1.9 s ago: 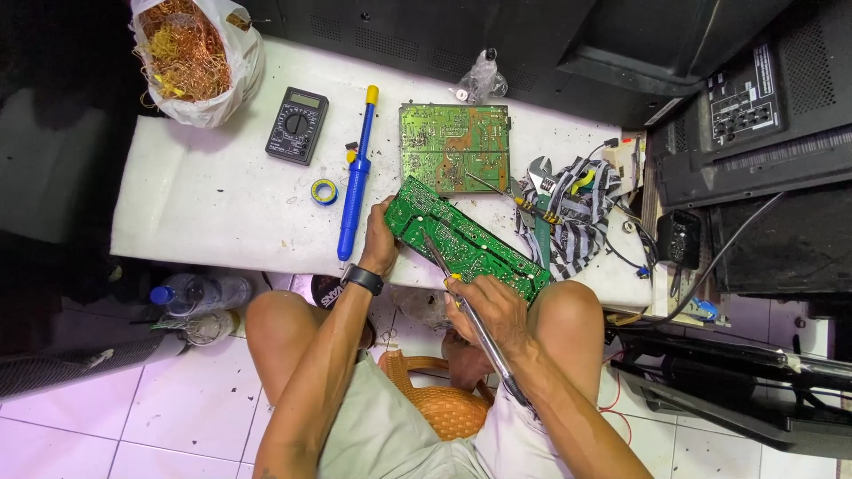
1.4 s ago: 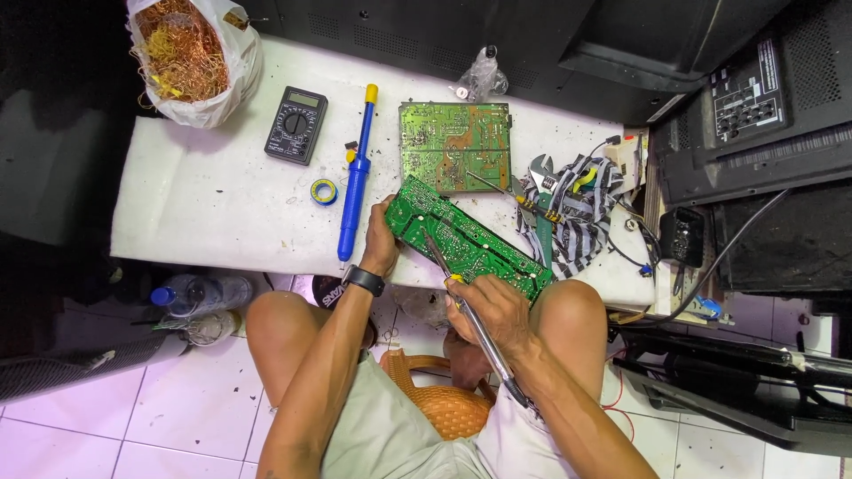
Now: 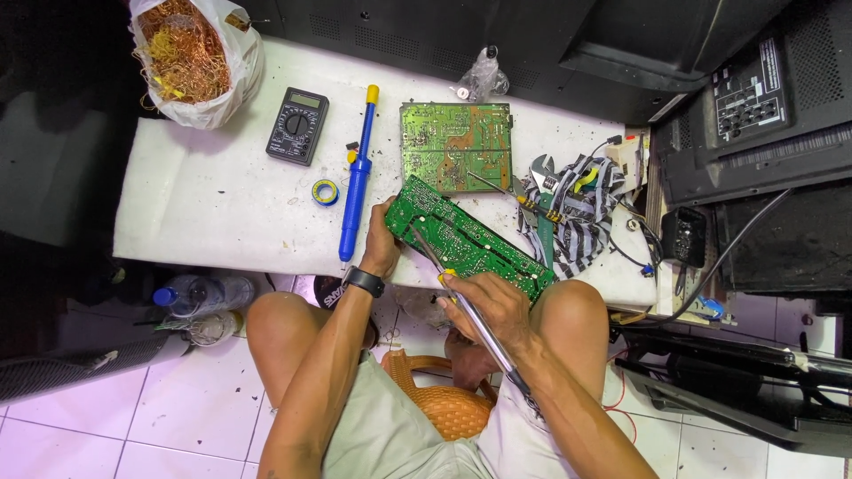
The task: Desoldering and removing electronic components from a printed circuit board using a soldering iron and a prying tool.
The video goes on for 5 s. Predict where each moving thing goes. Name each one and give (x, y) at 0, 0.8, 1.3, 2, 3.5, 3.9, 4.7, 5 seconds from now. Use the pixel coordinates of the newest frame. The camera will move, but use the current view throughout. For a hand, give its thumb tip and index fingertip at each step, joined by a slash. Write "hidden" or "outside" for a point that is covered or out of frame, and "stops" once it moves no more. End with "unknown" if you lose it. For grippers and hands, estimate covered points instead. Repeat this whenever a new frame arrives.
soldering iron with yellow collar: (470, 311) (467, 299) (468, 298) (465, 298) (453, 299) (453, 298) (451, 302) (450, 305)

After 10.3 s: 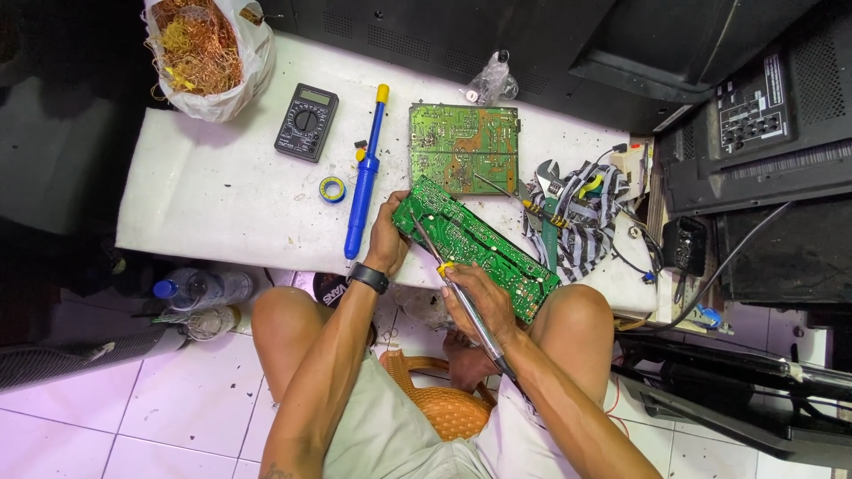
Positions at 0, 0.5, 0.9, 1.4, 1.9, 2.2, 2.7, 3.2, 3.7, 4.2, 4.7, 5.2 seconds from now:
long green circuit board: (474, 247) (474, 247) (474, 249) (476, 240) (483, 236) (487, 238) (480, 247) (479, 241) (482, 240) (479, 245) (477, 238) (482, 232)
soldering iron with yellow collar: (463, 298) (465, 296) (468, 298) (490, 276) (495, 265) (502, 270) (503, 253) (503, 244) (504, 244) (493, 252) (494, 244) (498, 240)
left hand: (396, 201)/(411, 195) (395, 202)/(411, 196) (396, 201)/(409, 195) (390, 191)/(418, 184) (400, 192)/(426, 165) (424, 214)/(422, 166) (438, 223)/(409, 201) (438, 218)/(414, 200) (433, 211)/(399, 199) (428, 221)/(423, 195) (434, 222)/(397, 185) (452, 218)/(409, 182)
right hand: (449, 292)/(450, 279) (450, 289)/(450, 274) (452, 290)/(452, 275) (474, 283)/(473, 263) (473, 272)/(478, 252) (490, 269)/(487, 260) (495, 252)/(487, 248) (494, 240)/(485, 234) (499, 243)/(490, 237) (493, 253)/(484, 244) (488, 247)/(481, 236) (489, 242)/(484, 230)

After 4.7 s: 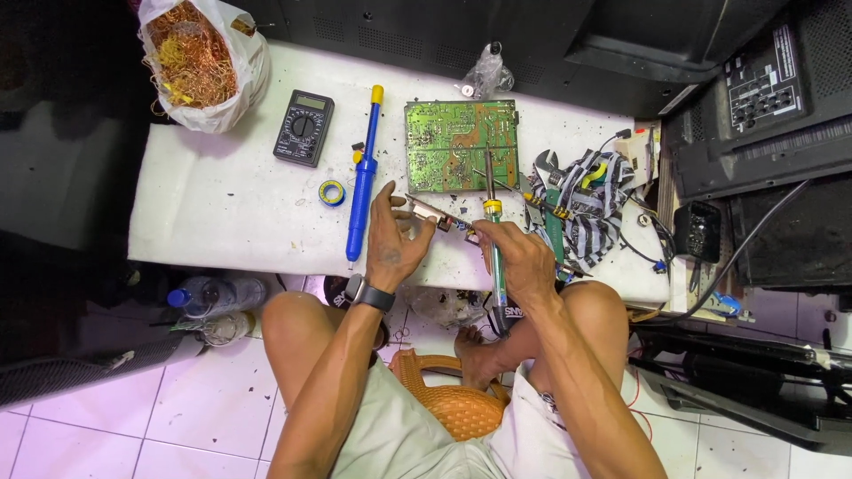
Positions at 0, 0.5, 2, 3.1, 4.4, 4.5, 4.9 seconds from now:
soldering iron with yellow collar: (495, 239) (498, 235) (506, 198) (517, 190) (519, 191) (517, 190) (503, 209)
left hand: (432, 220)/(394, 184) (450, 215)/(406, 181) (443, 213)/(429, 188) (457, 213)/(443, 186) (463, 215)/(453, 185) (458, 217)/(451, 189) (448, 216)/(451, 185)
right hand: (489, 243)/(481, 232) (489, 238)/(484, 226) (464, 218)/(485, 178) (474, 206)/(495, 173) (479, 207)/(493, 180) (476, 210)/(497, 172) (460, 225)/(472, 185)

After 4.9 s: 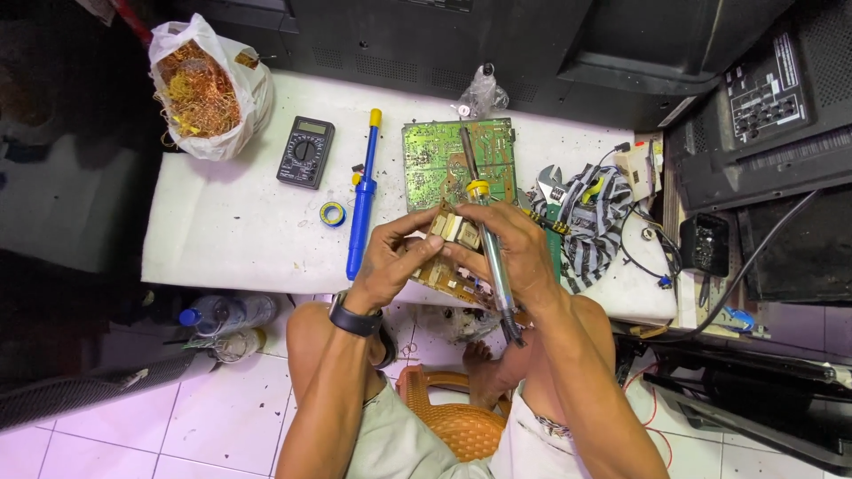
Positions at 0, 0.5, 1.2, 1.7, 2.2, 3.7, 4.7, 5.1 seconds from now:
long green circuit board: (463, 262) (461, 263) (459, 268) (470, 252) (452, 243) (446, 261) stops
soldering iron with yellow collar: (487, 230) (482, 228) (483, 230) (510, 251) (477, 264) (507, 284) (496, 303) (493, 300)
left hand: (436, 238)/(438, 207) (433, 244)/(438, 212) (432, 241)/(442, 207) (429, 216)/(411, 185) (415, 243)/(396, 209) (390, 207)/(410, 214) (368, 205)/(364, 200) (353, 212)/(368, 214)
right hand: (446, 247)/(457, 208) (444, 247)/(450, 215) (444, 254)/(454, 218) (481, 257)/(486, 238) (459, 272)/(458, 263) (487, 284)/(481, 267) (475, 294)/(472, 272) (470, 291)/(465, 267)

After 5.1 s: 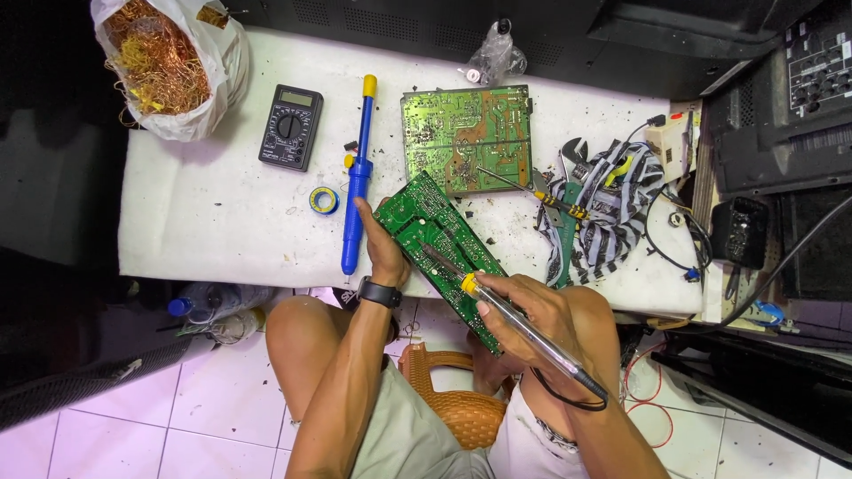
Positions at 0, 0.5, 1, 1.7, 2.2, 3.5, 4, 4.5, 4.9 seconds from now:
left hand: (345, 205)/(364, 202) (362, 194)/(397, 203) (363, 192)/(400, 198) (366, 188)/(399, 197) (381, 197)/(401, 201) (386, 206)/(400, 204) stops
right hand: (481, 306)/(475, 279) (478, 305)/(472, 277) (480, 301)/(475, 276) (483, 294)/(480, 269) (480, 300)/(473, 273) (468, 297)/(464, 275) (468, 293)/(466, 275) (474, 289)/(473, 271) (475, 284)/(476, 268)

